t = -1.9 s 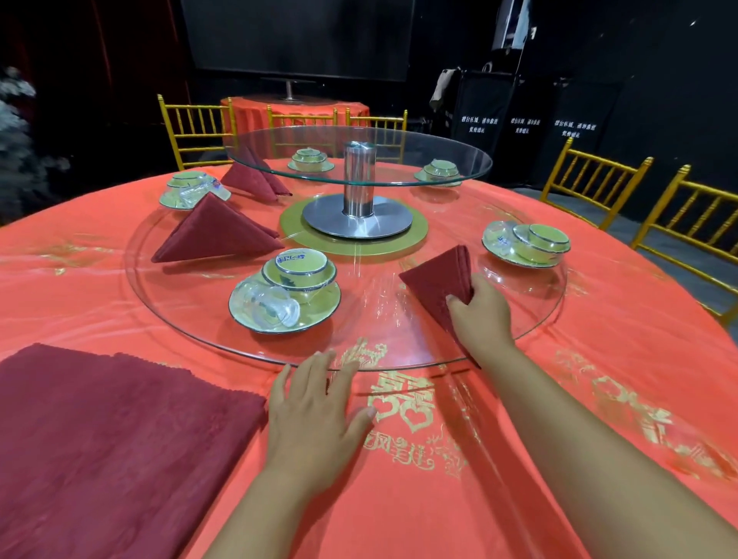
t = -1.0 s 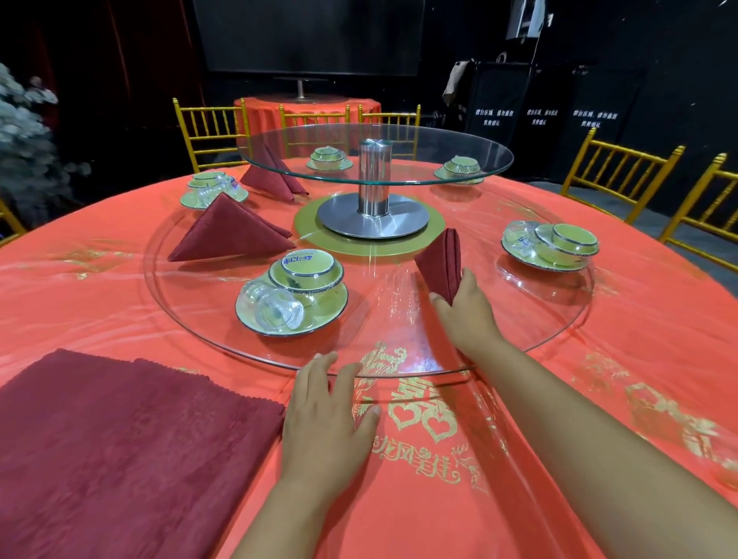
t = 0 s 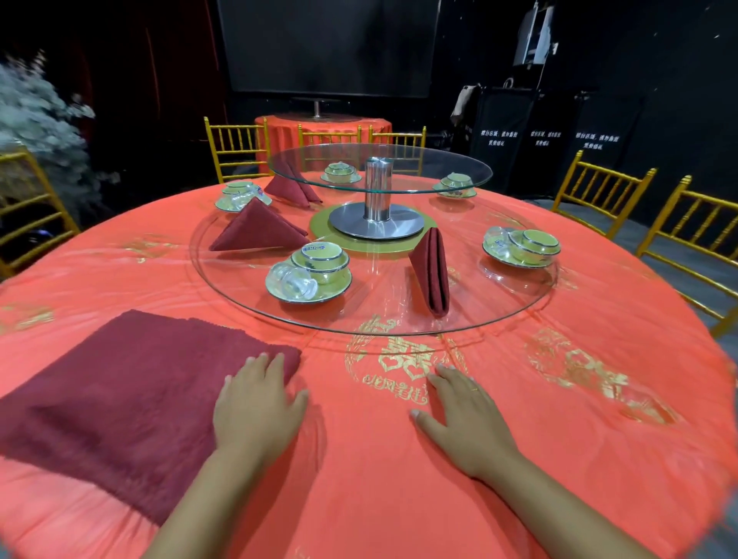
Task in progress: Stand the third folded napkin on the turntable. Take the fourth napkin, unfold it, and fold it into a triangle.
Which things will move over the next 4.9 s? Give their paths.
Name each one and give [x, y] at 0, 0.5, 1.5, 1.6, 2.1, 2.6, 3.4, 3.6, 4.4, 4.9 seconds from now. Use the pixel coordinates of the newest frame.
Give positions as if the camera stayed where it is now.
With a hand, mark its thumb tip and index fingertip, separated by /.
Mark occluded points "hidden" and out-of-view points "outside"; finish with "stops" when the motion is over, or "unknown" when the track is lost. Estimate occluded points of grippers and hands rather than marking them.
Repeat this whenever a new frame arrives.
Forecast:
maroon cloth napkin: [141, 394] [156, 386] [361, 416] [364, 415] [364, 412] [427, 421] [423, 435] [421, 432] [411, 459] [417, 461]
left hand: [306, 382]/[282, 349] [257, 404]/[264, 407] [328, 456]/[312, 414] [321, 453]/[314, 415] [317, 462]/[303, 404] [339, 473]/[321, 425] [359, 458]/[340, 412] [382, 457]/[372, 404] [388, 385]/[384, 376] [397, 383]/[386, 384]
right hand: [412, 406]/[424, 366] [432, 423]/[431, 409] [367, 444]/[370, 406] [331, 505]/[337, 441] [381, 449]/[361, 435] [517, 457]/[542, 399] [457, 452]/[483, 410] [448, 452]/[470, 408] [433, 440]/[440, 404] [449, 449]/[444, 420]

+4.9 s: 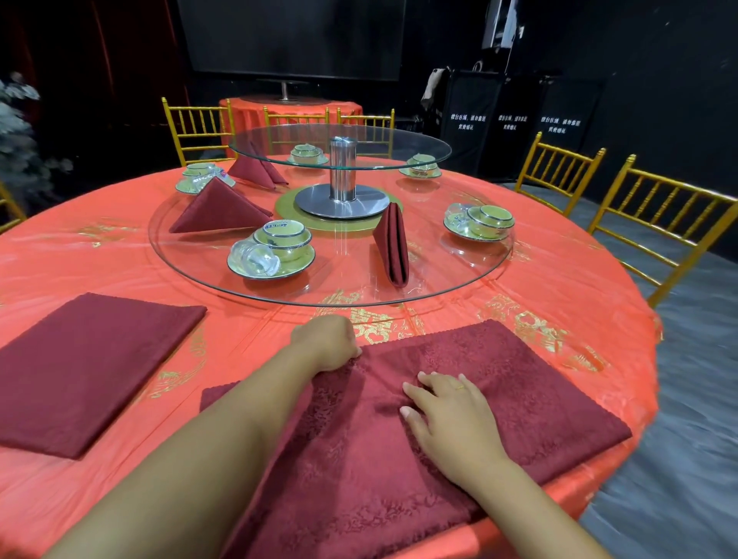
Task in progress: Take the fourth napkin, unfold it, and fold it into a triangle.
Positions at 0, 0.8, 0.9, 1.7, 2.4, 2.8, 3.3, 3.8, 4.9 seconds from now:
maroon cloth napkin: [383, 424] [344, 386] [342, 391] [355, 369] [356, 358] stops
left hand: [358, 349]/[347, 349] [268, 342]/[256, 322] [301, 354]/[292, 329] [341, 413]/[337, 367] [385, 406]/[372, 359] [384, 408]/[369, 360] [380, 403]/[369, 359] [381, 404]/[370, 359] [375, 405]/[363, 360]
right hand: [402, 401]/[400, 377] [436, 387]/[441, 356] [411, 391]/[410, 352] [422, 385]/[429, 351] [417, 391]/[421, 355] [417, 392]/[423, 355] [389, 434]/[386, 383] [521, 379]/[524, 346] [384, 404]/[391, 361]

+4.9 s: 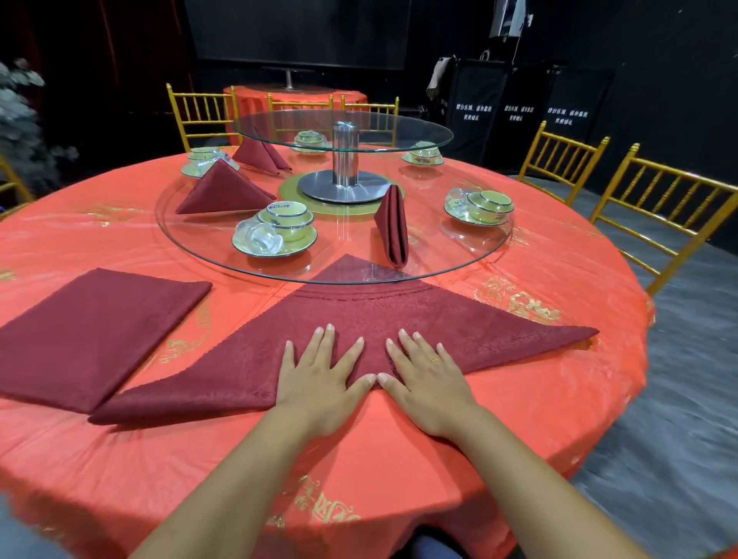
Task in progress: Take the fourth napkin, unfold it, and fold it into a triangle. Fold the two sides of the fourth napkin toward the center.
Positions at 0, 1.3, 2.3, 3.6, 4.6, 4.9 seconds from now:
maroon cloth napkin: [357, 325] [331, 334] [335, 355] [334, 358] [339, 355] [340, 356]
left hand: [372, 373]/[362, 333] [159, 397]/[180, 394] [238, 303]/[222, 280] [232, 411]/[232, 348] [277, 318]/[258, 297] [302, 332]/[276, 296]
right hand: [380, 373]/[388, 335] [332, 400]/[339, 347] [343, 405]/[332, 369] [329, 453]/[327, 380] [324, 446]/[334, 395] [327, 455]/[327, 380]

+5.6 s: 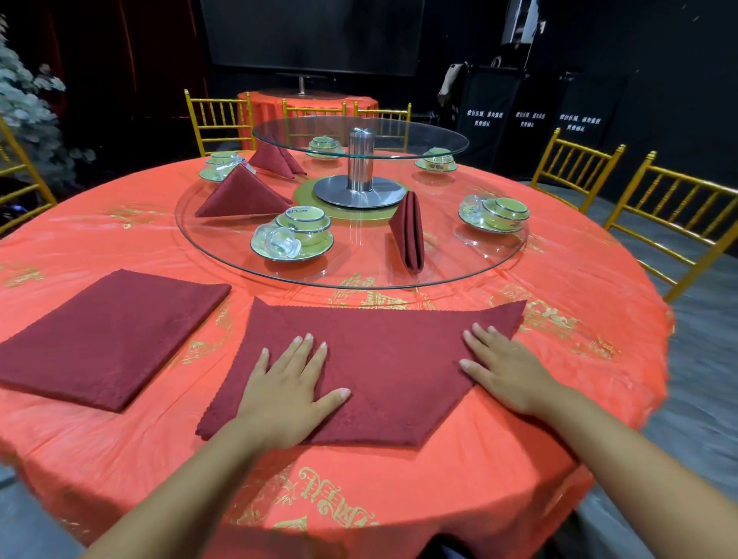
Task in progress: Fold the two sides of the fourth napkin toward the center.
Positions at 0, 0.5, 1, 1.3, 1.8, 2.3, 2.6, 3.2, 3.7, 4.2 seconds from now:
maroon cloth napkin: [363, 367] [368, 366] [365, 364] [357, 366] [328, 371] [331, 369] [333, 371] [335, 369] [330, 365] [326, 361]
left hand: [344, 387]/[324, 336] [345, 388]/[324, 335] [344, 386]/[324, 335] [344, 385]/[323, 336] [343, 386]/[316, 330] [345, 388]/[329, 338] [344, 387]/[331, 339] [366, 438]/[345, 358] [374, 436]/[344, 350] [392, 466]/[356, 361]
right hand: [461, 361]/[463, 329] [505, 326]/[525, 327] [482, 332]/[504, 353] [431, 318]/[432, 307] [324, 339]/[320, 329] [377, 352]/[377, 344] [396, 373]/[393, 334] [374, 422]/[366, 379] [371, 427]/[360, 376] [381, 402]/[374, 359]

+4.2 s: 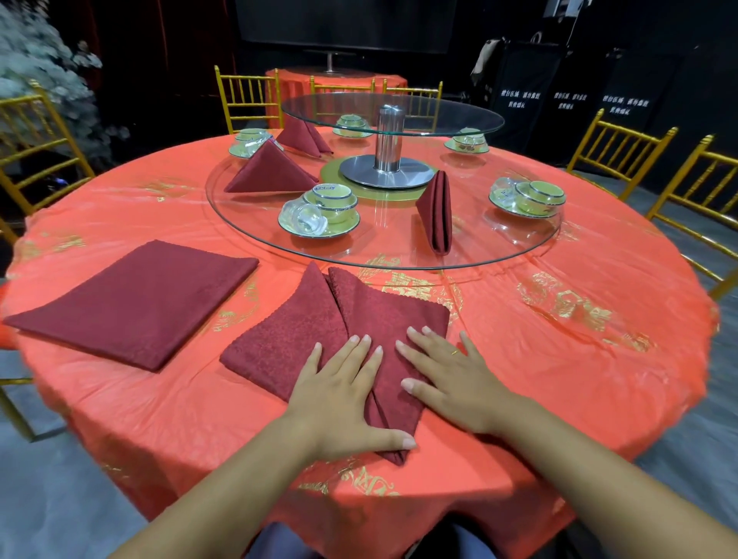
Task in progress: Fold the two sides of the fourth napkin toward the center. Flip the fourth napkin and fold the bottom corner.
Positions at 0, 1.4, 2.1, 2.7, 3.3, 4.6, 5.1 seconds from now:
maroon cloth napkin: [349, 337] [356, 351] [347, 351] [358, 389] [361, 385] [374, 339] [368, 343]
left hand: [413, 441]/[379, 339] [361, 307]/[344, 282] [297, 310]/[266, 312] [313, 323]/[286, 331] [322, 320]/[303, 321] [318, 335]/[294, 351] [338, 332]/[325, 306]
right hand: [403, 380]/[396, 337] [368, 413]/[383, 344] [427, 324]/[432, 314] [408, 342]/[436, 342] [402, 329]/[416, 337] [428, 330]/[444, 344] [417, 325]/[440, 336]

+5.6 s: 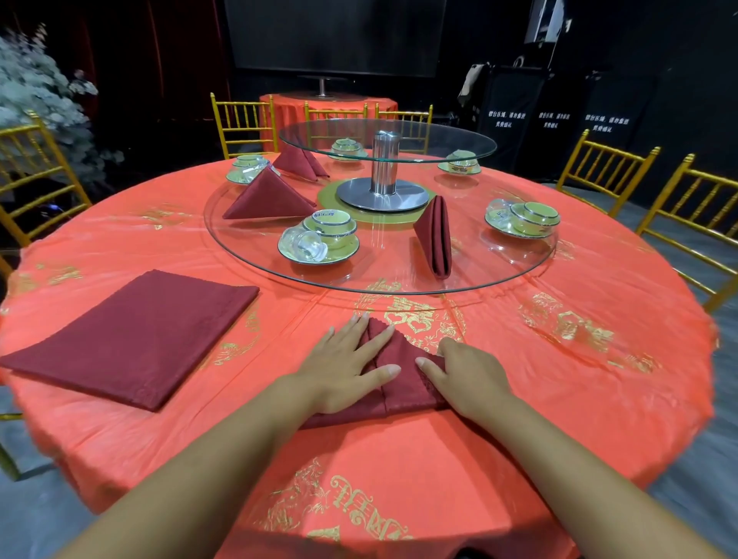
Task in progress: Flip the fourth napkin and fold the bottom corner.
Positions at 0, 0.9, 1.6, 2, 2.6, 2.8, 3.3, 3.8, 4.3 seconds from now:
maroon cloth napkin: [383, 378] [381, 377] [388, 376] [388, 375] [378, 377] [376, 376] [369, 379] [366, 380] [380, 395]
left hand: [394, 368]/[391, 325] [403, 388]/[379, 324] [405, 407]/[378, 328] [405, 407]/[378, 327] [405, 408]/[379, 325] [387, 392]/[363, 315] [359, 422]/[347, 355] [314, 404]/[305, 375] [357, 436]/[355, 436]
right hand: [419, 353]/[443, 361] [424, 352]/[445, 359] [417, 426]/[416, 364] [452, 399]/[460, 352] [375, 371]/[396, 330] [374, 371]/[395, 331] [373, 373]/[395, 331] [374, 372]/[394, 330] [388, 386]/[398, 346]

